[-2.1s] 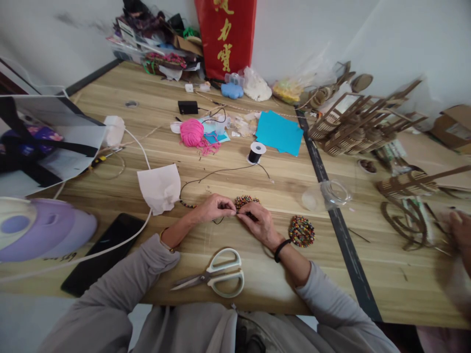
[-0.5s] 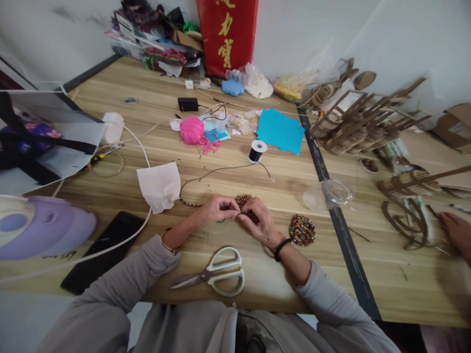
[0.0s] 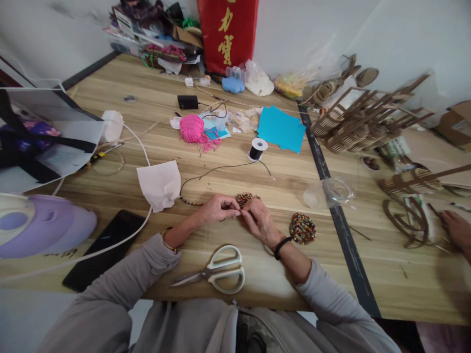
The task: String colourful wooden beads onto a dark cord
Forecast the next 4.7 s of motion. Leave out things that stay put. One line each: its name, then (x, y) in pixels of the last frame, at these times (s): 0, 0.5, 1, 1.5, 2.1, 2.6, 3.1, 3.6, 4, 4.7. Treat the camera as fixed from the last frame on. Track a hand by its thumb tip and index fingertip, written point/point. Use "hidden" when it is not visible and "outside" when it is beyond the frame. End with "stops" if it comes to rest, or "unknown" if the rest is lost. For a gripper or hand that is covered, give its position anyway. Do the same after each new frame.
small dark wooden bead: hidden hidden hidden hidden (233, 219) (233, 219) (233, 219) (233, 219) (237, 215) (244, 208)
left hand: (241, 215)/(239, 215) (241, 213)/(238, 213) (236, 214)/(234, 215) (235, 215)/(234, 217) (234, 216)/(234, 218) (235, 207)/(232, 208) (234, 202)/(228, 204) (230, 206)/(225, 207) (234, 208)/(232, 208) (237, 208)/(233, 209)
right hand: (243, 213)/(242, 218) (244, 212)/(242, 217) (254, 213)/(253, 213) (254, 225)/(256, 227) (246, 220)/(247, 221) (242, 220)/(239, 221) (242, 219)/(239, 220) (239, 220)/(240, 223) (234, 228)/(231, 227) (245, 209)/(244, 208)

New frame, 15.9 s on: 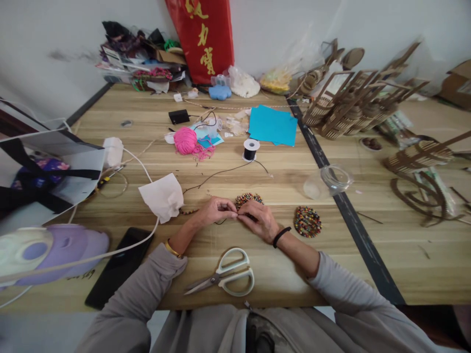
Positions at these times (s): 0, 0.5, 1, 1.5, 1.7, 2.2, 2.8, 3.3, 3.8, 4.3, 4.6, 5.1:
dark cord strung with wooden beads: (185, 213) (186, 213) (183, 209) (183, 201) (182, 208) (186, 213) stops
left hand: (239, 218)/(236, 216) (238, 217)/(235, 215) (223, 217)/(224, 218) (214, 215)/(219, 214) (226, 207)/(232, 203) (240, 213)/(238, 214) (236, 206)/(233, 207) stops

